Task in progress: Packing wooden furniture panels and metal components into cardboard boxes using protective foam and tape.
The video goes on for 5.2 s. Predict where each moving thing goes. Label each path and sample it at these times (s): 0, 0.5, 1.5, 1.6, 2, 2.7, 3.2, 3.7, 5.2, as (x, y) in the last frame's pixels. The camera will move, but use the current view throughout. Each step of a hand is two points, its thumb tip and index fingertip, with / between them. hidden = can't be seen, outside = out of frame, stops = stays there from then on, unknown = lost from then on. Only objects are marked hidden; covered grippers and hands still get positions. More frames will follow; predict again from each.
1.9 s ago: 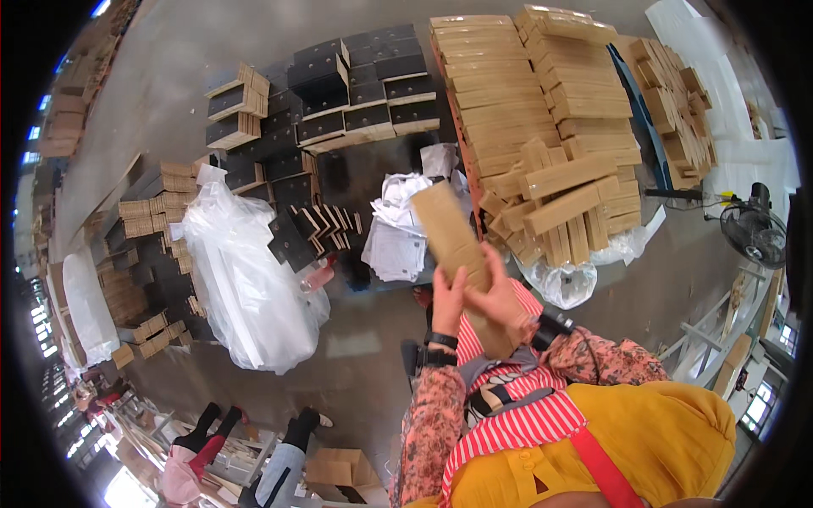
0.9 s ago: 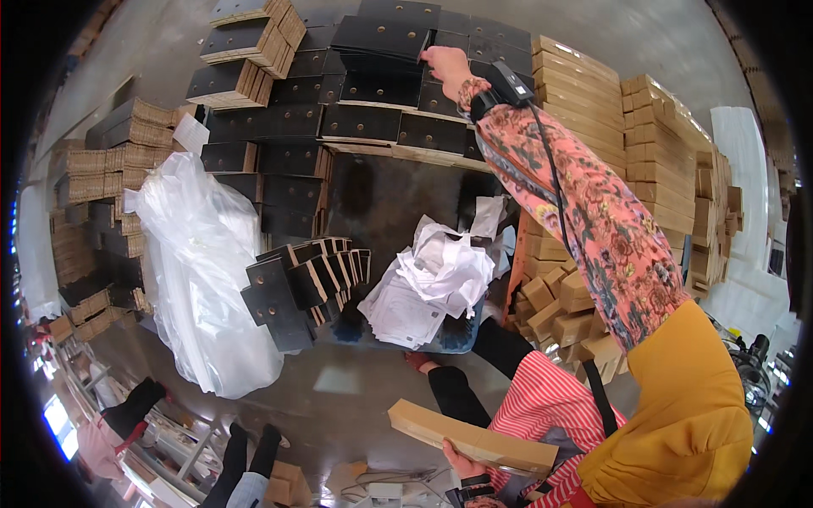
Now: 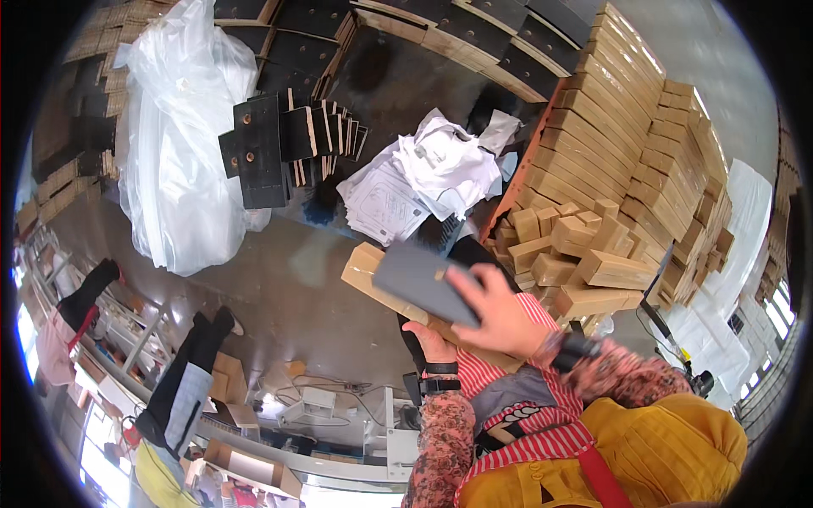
long narrow cardboard box: (413, 305) (423, 337) (314, 380) (286, 388) (251, 396) (223, 401) (208, 405) (206, 382) (63, 387)
small black panel: (426, 283) (386, 350) (229, 434) (201, 447) (190, 481) (204, 488) (206, 491) (192, 444) hidden
printed instruction sheet: (384, 203) (384, 203) (263, 382) (231, 399) (220, 402) (191, 382) (181, 392) (182, 357) (66, 370)
left hand: (399, 326)/(427, 294) (393, 364)/(401, 342) (301, 411)/(305, 383) (279, 421)/(279, 388) (251, 426)/(243, 396) (228, 435)/(216, 410) (212, 436)/(198, 414) (203, 420)/(193, 392) (105, 417)/(91, 377)
right hand: (460, 329)/(453, 273) (424, 256)/(423, 232) (290, 366)/(291, 352) (259, 386)/(256, 373) (232, 415)/(225, 399) (448, 246)/(452, 237) (187, 256)/(184, 243) (264, 144)/(272, 124) unknown

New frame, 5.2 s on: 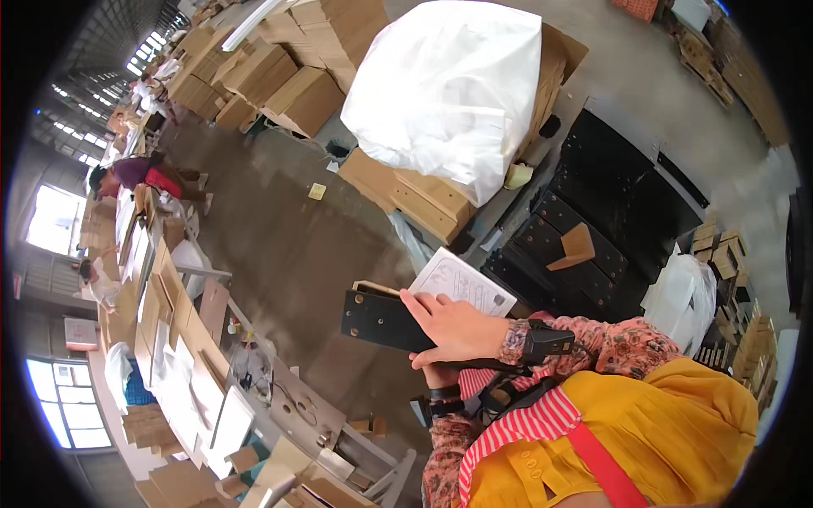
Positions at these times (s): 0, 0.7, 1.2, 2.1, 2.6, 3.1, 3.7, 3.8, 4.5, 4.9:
long narrow cardboard box: (379, 288) (351, 286) (275, 303) (209, 343) (203, 360) (191, 391) (209, 362) (207, 362) (186, 351) (163, 303)
small black panel: hidden hidden hidden hidden hidden (172, 366) (163, 402) (164, 404) (152, 387) (152, 387)
printed instruction sheet: (462, 284) (371, 259) (313, 278) (207, 330) (195, 349) (199, 355) (204, 362) (203, 363) (172, 337) (160, 266)
long black panel with holes: (400, 324) (348, 315) (297, 316) (206, 354) (194, 357) (176, 352) (172, 393) (174, 395) (161, 385) (161, 385)
small white foam block: hidden hidden hidden (239, 259) (182, 335) (186, 322) stops
left hand: (407, 355)/(436, 323) (313, 343)/(329, 312) (275, 351)/(291, 318) (204, 381)/(211, 364) (199, 380)/(208, 376) (189, 370)/(196, 369) (206, 381)/(213, 376) (204, 381)/(213, 376) (181, 358)/(189, 357) (158, 300)/(165, 306)
right hand: (420, 357)/(413, 287) (450, 116)/(453, 115) (530, 112)/(517, 109) (230, 252)/(229, 251) (179, 339)/(183, 340) (167, 349)/(179, 355) (169, 398)/(176, 399) (169, 399)/(175, 401) (157, 330)/(163, 340) (146, 262)/(147, 264)

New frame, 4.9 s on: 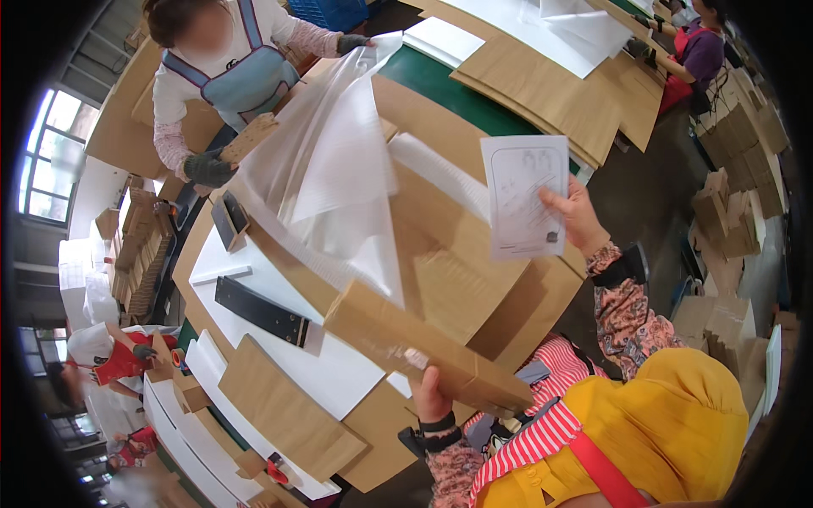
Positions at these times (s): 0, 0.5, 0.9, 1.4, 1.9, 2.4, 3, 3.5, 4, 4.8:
long narrow cardboard box: (426, 352) (551, 163) (545, 173) (575, 151) (542, 191) stops
printed instruction sheet: (526, 197) (570, 151) (542, 141) hidden hidden hidden (542, 159) stops
oak-colored wooden panel: (290, 409) (290, 409) (290, 409) (298, 398) (305, 389) (332, 409) (398, 238) (398, 236) (407, 246) (398, 247)
left hand: (426, 370)/(421, 346) (555, 170)/(519, 160) (350, 409)/(343, 411) (317, 456)/(316, 466) (349, 439)/(346, 453) (396, 472)/(400, 467) (412, 327)/(408, 329) (419, 324)/(416, 331) (434, 352)/(415, 360) (421, 352)/(427, 345)
right hand: (539, 194)/(531, 177) (567, 182)/(557, 167) (544, 145)/(537, 143) (567, 117)/(567, 104) (357, 390)/(345, 368) (372, 393)/(380, 380) (464, 211)/(463, 204) (476, 210)/(474, 196) (485, 224)/(480, 203) (478, 227)/(477, 205)

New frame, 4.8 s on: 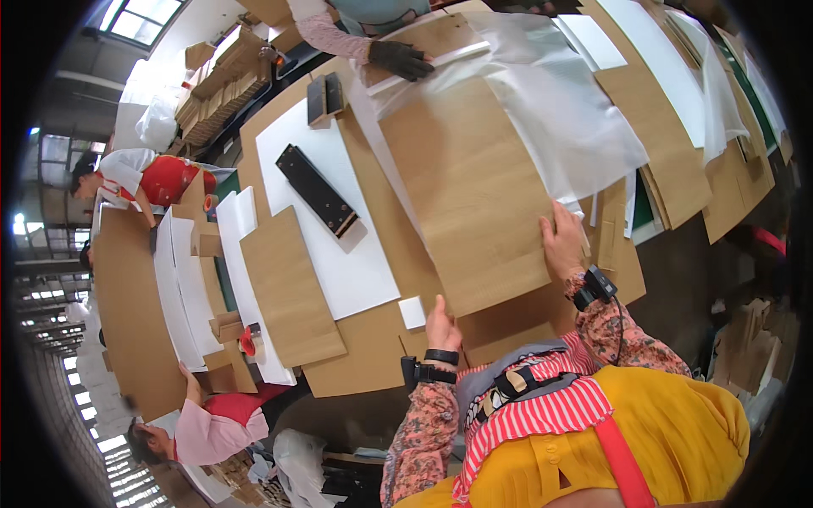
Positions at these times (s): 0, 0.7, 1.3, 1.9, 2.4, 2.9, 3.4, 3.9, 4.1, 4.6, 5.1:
long black panel with holes: (316, 190) (323, 184) (397, 91) stops
oak-colored wooden panel: (290, 290) (290, 290) (290, 290) (290, 290) (290, 290) (290, 290) (295, 292) (287, 300) (343, 285) (483, 187) (475, 187)
translucent white foam sheet: (565, 114) (565, 114) (565, 114) (573, 115) (555, 113) (472, 124) (543, 131) stops
left hand: (438, 295)/(445, 293) (348, 200)/(321, 201) (421, 188)/(379, 170) (479, 312)/(459, 274) (478, 315)/(454, 280) (487, 311)/(462, 278) (294, 351)/(280, 357) (300, 350)/(307, 351) (351, 345)/(363, 339) (445, 249)/(436, 244) (440, 249)/(432, 246)
right hand: (546, 221)/(556, 202) (560, 220)/(568, 202) (553, 223)/(562, 203) (568, 167)/(565, 163) (549, 134)/(547, 126) (480, 171)/(454, 160) (364, 316)/(361, 305) (319, 322)/(323, 314) (400, 316)/(399, 307) (553, 212)/(563, 197) (549, 210)/(558, 191)

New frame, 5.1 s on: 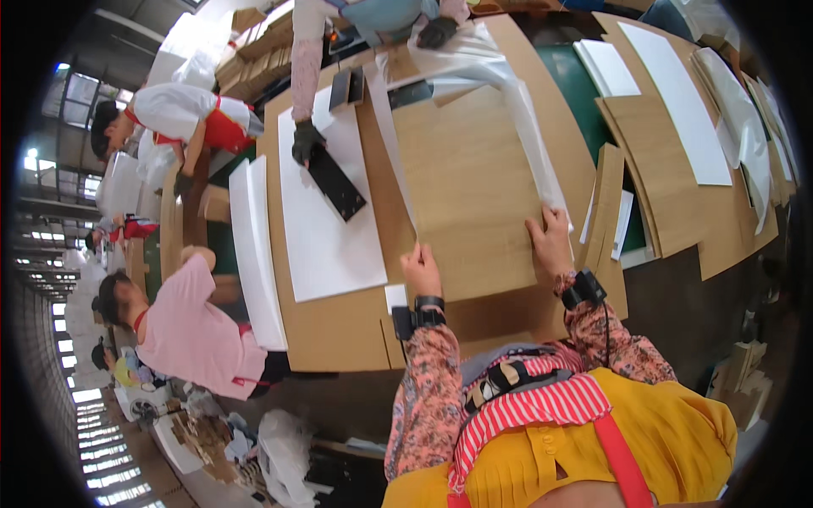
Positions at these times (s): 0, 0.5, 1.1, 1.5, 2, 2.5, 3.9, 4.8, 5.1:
long narrow cardboard box: (605, 210) (605, 210) (602, 207) (602, 210) (555, 190) (554, 193) (542, 190) stops
printed instruction sheet: (621, 224) (621, 224) (621, 224) (621, 224) (621, 224) (621, 224) (621, 224) (621, 224) (602, 219)
small white foam block: (395, 297) (395, 297) (397, 297) (383, 301) (432, 256) (419, 256) (520, 98) (510, 98) (510, 98)
left hand: (428, 246)/(421, 242) (447, 310)/(432, 292) (409, 303)/(401, 285) (388, 301)/(374, 285) (431, 258)/(413, 241) (419, 253)/(406, 245) (533, 213)/(509, 182) (536, 215)/(522, 191) (535, 213)/(515, 190)
right hand: (533, 223)/(544, 207) (551, 253)/(558, 235) (579, 248)/(586, 238) (591, 242)/(618, 221) (555, 230)/(576, 197) (561, 221)/(571, 193) (522, 97)/(522, 86) (523, 85)/(534, 88) (605, 206)/(622, 195)

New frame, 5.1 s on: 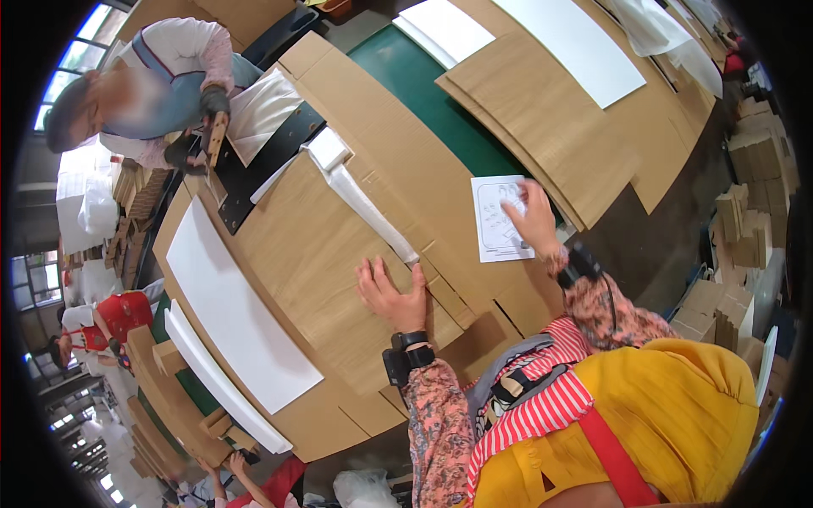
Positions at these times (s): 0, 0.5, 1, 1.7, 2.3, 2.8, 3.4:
printed instruction sheet: (502, 218) (493, 177) (330, 280) (332, 272) stops
small white foam block: (329, 150) (329, 150) (329, 150) (329, 150) (329, 150) (333, 143) (365, 123)
translucent white foam sheet: (371, 213) (371, 213) (371, 213) (371, 213) (371, 213) (371, 213) (316, 149)
small clear packet: hidden hidden hidden hidden (356, 292) (327, 246) (307, 158)
left hand: (415, 268)/(379, 258) (518, 371)/(519, 365) (519, 358)/(526, 343) (505, 374)/(505, 369) (434, 356)/(429, 344) (352, 236)/(347, 232) (319, 161)/(315, 169)
right hand: (499, 204)/(515, 179) (493, 209)/(495, 188) (363, 302)/(338, 277) (497, 330)/(490, 322) (368, 291)/(365, 282) (340, 145)/(358, 126) (375, 125)/(382, 116)

